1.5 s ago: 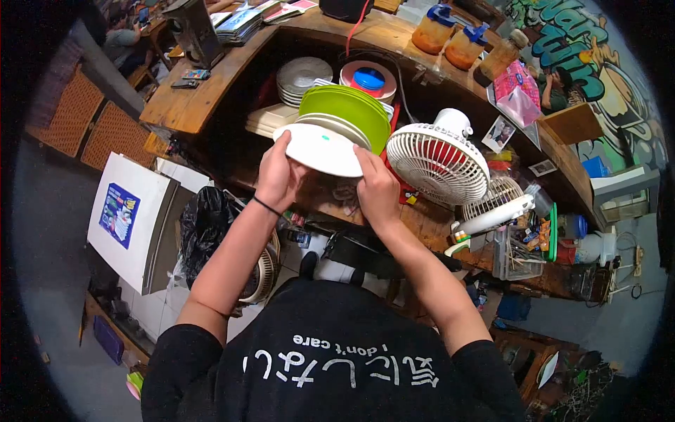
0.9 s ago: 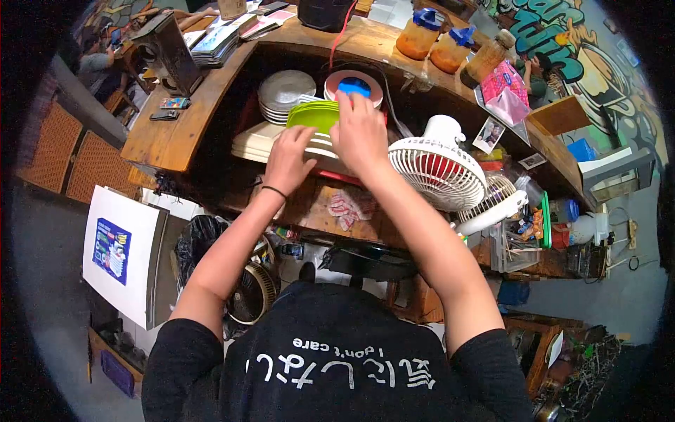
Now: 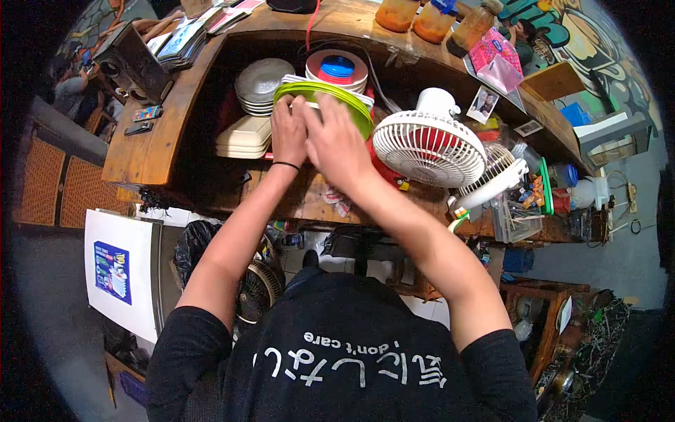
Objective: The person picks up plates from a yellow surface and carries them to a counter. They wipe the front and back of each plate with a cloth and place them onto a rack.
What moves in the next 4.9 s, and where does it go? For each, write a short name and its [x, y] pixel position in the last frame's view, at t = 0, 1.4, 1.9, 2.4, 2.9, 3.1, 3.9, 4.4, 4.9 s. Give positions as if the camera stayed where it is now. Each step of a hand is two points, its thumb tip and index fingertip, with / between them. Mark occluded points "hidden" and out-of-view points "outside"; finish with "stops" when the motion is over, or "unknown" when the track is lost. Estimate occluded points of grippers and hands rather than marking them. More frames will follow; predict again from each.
white round plate: hidden hidden hidden hidden hidden hidden outside [356, 402] outside
left hand: [310, 119]/[299, 96] [423, 389]/[431, 383] outside outside outside outside outside [368, 400]/[368, 394] [389, 415]/[385, 408]
right hand: [313, 134]/[310, 101] [406, 400]/[408, 401] outside outside outside outside outside outside outside

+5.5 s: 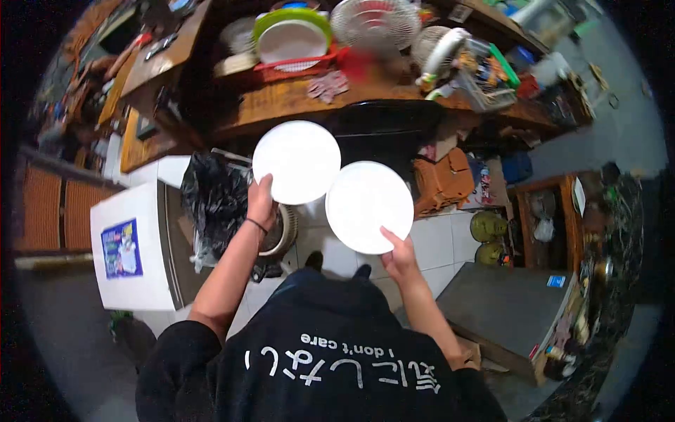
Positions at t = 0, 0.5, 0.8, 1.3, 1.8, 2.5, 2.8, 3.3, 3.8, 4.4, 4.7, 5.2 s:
white round plate: [369, 207] [350, 138] [366, 110] [322, 101] [281, 88] [325, 66] [335, 68] [346, 76] [343, 71] [348, 64] [357, 62] [359, 69]
white round plate: [296, 161] [272, 125] [272, 111] stops
red and white checked cloth: [328, 85] [328, 85] [328, 85] [328, 85] [336, 89] [335, 93] [330, 96] [350, 76] [336, 79] [355, 76] [334, 78] [367, 65]
left hand: [269, 173]/[274, 167] [263, 145]/[263, 142] [273, 125]/[268, 125] [283, 118]/[295, 120] [245, 110]/[261, 110] [283, 80]/[299, 89] [295, 78]/[308, 88] [310, 79]/[324, 93] [308, 76]/[320, 90] [306, 71]/[322, 85] [314, 69]/[330, 83] [321, 73]/[333, 89]
right hand: [382, 228]/[382, 215] [370, 148]/[368, 142] [385, 116]/[379, 117] [343, 105]/[340, 111] [343, 88]/[339, 80] [340, 103]/[326, 90] [338, 105]/[320, 92] [350, 87]/[339, 72] [338, 89]/[328, 70] [360, 79]/[351, 72] [343, 80]/[337, 73] [371, 68]/[365, 61]

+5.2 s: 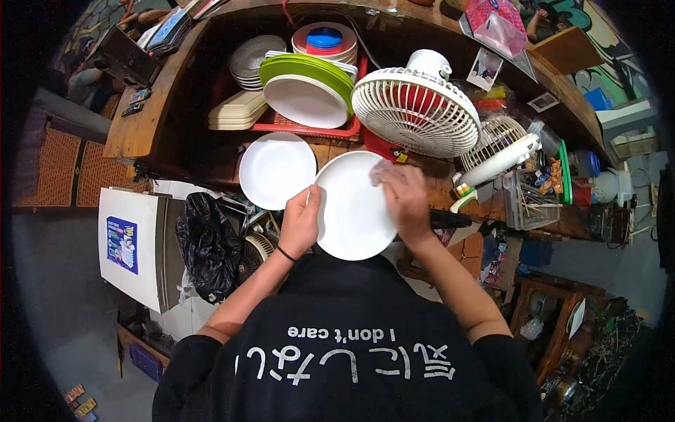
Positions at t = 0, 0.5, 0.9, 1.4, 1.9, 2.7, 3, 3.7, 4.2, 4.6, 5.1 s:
white round plate: [356, 205] [357, 203] [364, 202] [367, 204] [368, 199] [352, 186] [361, 201] [354, 196] [337, 212] [356, 202] [352, 198]
red and white checked cloth: [384, 173] [379, 176] [370, 177] [358, 180] [339, 175] [374, 195] [338, 207] [391, 203] [363, 263] [324, 198] [313, 189]
left hand: [315, 183]/[329, 199] [314, 184]/[331, 201] [315, 178]/[335, 196] [320, 180]/[335, 199] [309, 168]/[329, 193] [295, 163]/[319, 177] [305, 173]/[325, 194] [292, 165]/[301, 156] [294, 178]/[320, 174] [300, 172]/[342, 175] [283, 165]/[332, 164]
right hand: [387, 182]/[381, 172] [378, 189]/[374, 175] [365, 201]/[363, 172] [336, 213]/[342, 176] [327, 217]/[329, 177] [371, 207]/[370, 197] [331, 242]/[319, 216] [396, 202]/[404, 187] [371, 257]/[363, 249] [328, 208]/[323, 177] [314, 229]/[308, 190]

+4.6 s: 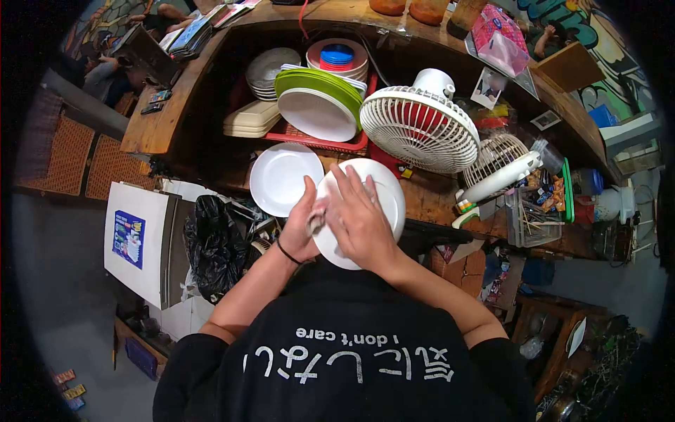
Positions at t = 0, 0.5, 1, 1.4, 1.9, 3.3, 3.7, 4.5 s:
white round plate: [360, 212] [356, 208] [352, 208] [355, 215] [361, 200] [354, 195] [349, 196] [287, 132]
red and white checked cloth: [329, 206] [319, 197] [395, 167] [384, 170] [365, 151] [332, 172] [321, 178] [352, 184]
left hand: [308, 180]/[348, 186] [293, 173]/[339, 175] [328, 187]/[350, 186] [341, 195]/[349, 207] [315, 174]/[346, 178] [314, 174]/[335, 182] [309, 173]/[328, 178] [246, 126]/[268, 114]
right hand: [332, 215]/[329, 186] [318, 235]/[314, 197] [390, 169]/[384, 163] [374, 156]/[379, 174] [346, 183]/[355, 149] [322, 214]/[329, 173] [314, 221]/[324, 175] [339, 185]/[346, 168]

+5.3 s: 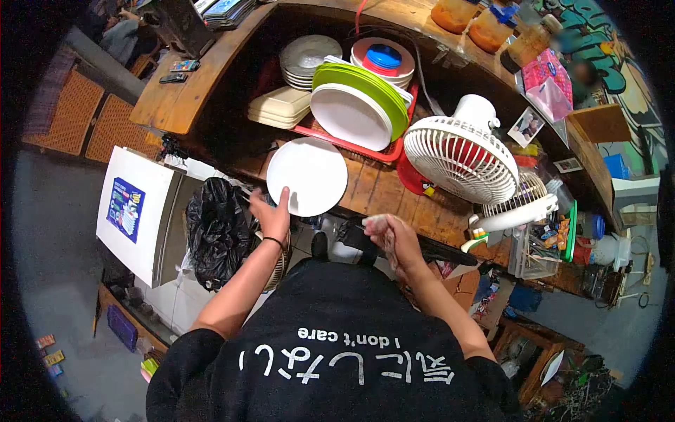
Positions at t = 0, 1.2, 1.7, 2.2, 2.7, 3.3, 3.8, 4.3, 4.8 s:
white round plate: [307, 176] [365, 209] [367, 217] [349, 212] [369, 201] [367, 202] [355, 208] [349, 212] [361, 228]
red and white checked cloth: [382, 234] [352, 183] [334, 199] [379, 167] [330, 199] [335, 220] [411, 197] [374, 239] [377, 172]
left hand: [282, 188]/[259, 187] [317, 173]/[338, 191] [316, 177]/[333, 191] [307, 173]/[323, 197] [312, 161]/[331, 186] [317, 160]/[332, 186] [315, 161]/[324, 192] [306, 169]/[333, 167] [338, 192]/[370, 193]
right hand: [386, 215]/[374, 214] [329, 221]/[348, 178] [320, 237]/[326, 198] [362, 203]/[383, 166] [319, 238]/[321, 201] [344, 256]/[335, 217] [399, 199]/[409, 183] [378, 245]/[380, 227] [368, 190]/[383, 156]

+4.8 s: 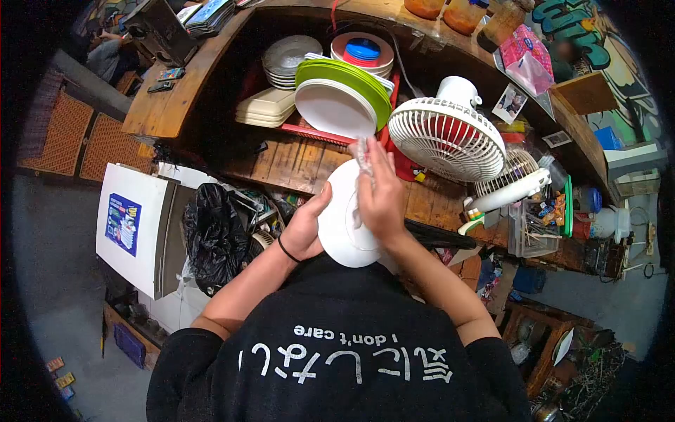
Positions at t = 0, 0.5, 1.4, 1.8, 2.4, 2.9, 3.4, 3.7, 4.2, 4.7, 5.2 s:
white round plate: [352, 213] [350, 197] [353, 191] [361, 206] [345, 194] [353, 205] [342, 185] [324, 151] [323, 120] [340, 108] [341, 112]
red and white checked cloth: [364, 158] [328, 211] [326, 192] [327, 173] [387, 214] [383, 145] [383, 156] [353, 220] [342, 178] [345, 179] [344, 167]
left hand: [327, 181]/[359, 180] [294, 163]/[345, 172] [304, 165]/[336, 164] [315, 179]/[336, 174] [311, 176]/[333, 172] [343, 188]/[353, 185] [303, 157]/[330, 164] [283, 147]/[306, 139] [299, 103]/[315, 100] [326, 90]/[336, 100] [344, 191]/[342, 162]
right hand: [357, 177]/[369, 142] [325, 230]/[317, 193] [330, 236]/[323, 200] [321, 225]/[325, 176] [401, 183]/[378, 191] [374, 169]/[385, 147] [369, 185]/[385, 153] [366, 194]/[360, 188] [340, 179]/[339, 166] [348, 151]/[356, 129] [350, 167]/[354, 147]

